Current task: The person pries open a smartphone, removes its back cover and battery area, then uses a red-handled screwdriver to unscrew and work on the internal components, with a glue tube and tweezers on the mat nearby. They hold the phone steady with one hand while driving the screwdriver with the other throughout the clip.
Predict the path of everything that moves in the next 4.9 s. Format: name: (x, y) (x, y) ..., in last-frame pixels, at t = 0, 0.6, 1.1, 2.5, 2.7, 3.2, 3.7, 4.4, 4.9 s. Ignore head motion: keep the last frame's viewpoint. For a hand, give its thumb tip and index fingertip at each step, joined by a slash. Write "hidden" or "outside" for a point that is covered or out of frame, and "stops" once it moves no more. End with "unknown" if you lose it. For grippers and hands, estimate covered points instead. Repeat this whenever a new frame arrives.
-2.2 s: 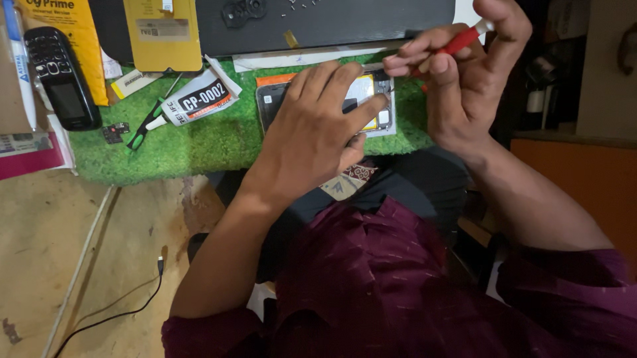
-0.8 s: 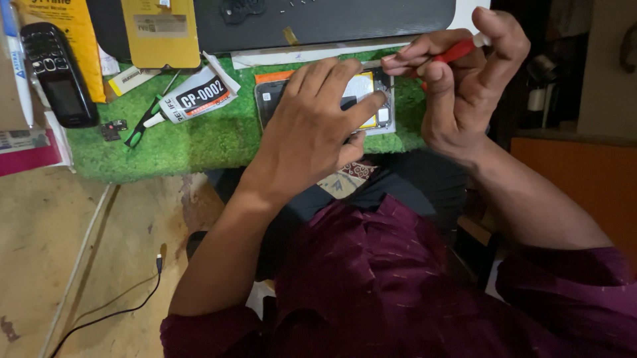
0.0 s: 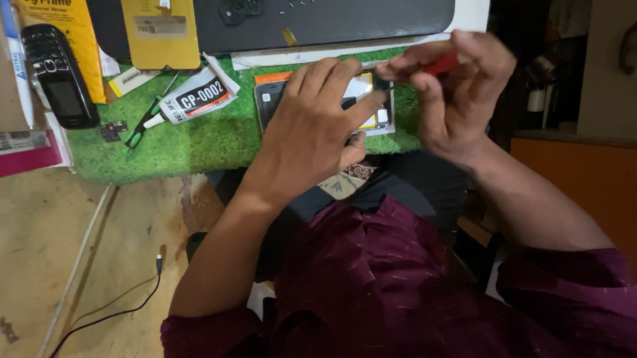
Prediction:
red-handled screwdriver: (434, 67) (422, 69) (423, 68) (411, 75) (413, 75) (411, 75) (408, 80) (407, 76) (412, 70)
right hand: (416, 74)/(458, 32) (417, 74)/(448, 28) (402, 74)/(441, 36) (384, 89)/(412, 51) (391, 89)/(415, 47) (397, 87)/(413, 58) (394, 77)/(399, 56) (402, 72)/(407, 46) (399, 79)/(410, 52)

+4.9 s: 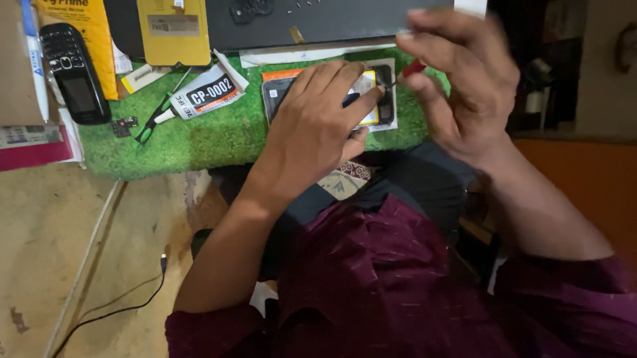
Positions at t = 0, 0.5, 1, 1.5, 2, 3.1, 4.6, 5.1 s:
red-handled screwdriver: (413, 68) (406, 76) (422, 50) (305, 1) (316, 9) (446, 68) (450, 76) (449, 74)
left hand: (360, 131)/(376, 91) (360, 128)/(376, 89) (361, 127)/(378, 87) (364, 131)/(378, 91) (362, 132)/(380, 92) (363, 131)/(382, 104) stops
right hand: (400, 77)/(411, 49) (396, 81)/(412, 50) (410, 60)/(425, 22) (314, 11)/(310, 6) (326, 25)/(332, 3) (430, 79)/(428, 54) (457, 73)/(487, 46) (456, 71)/(489, 39)

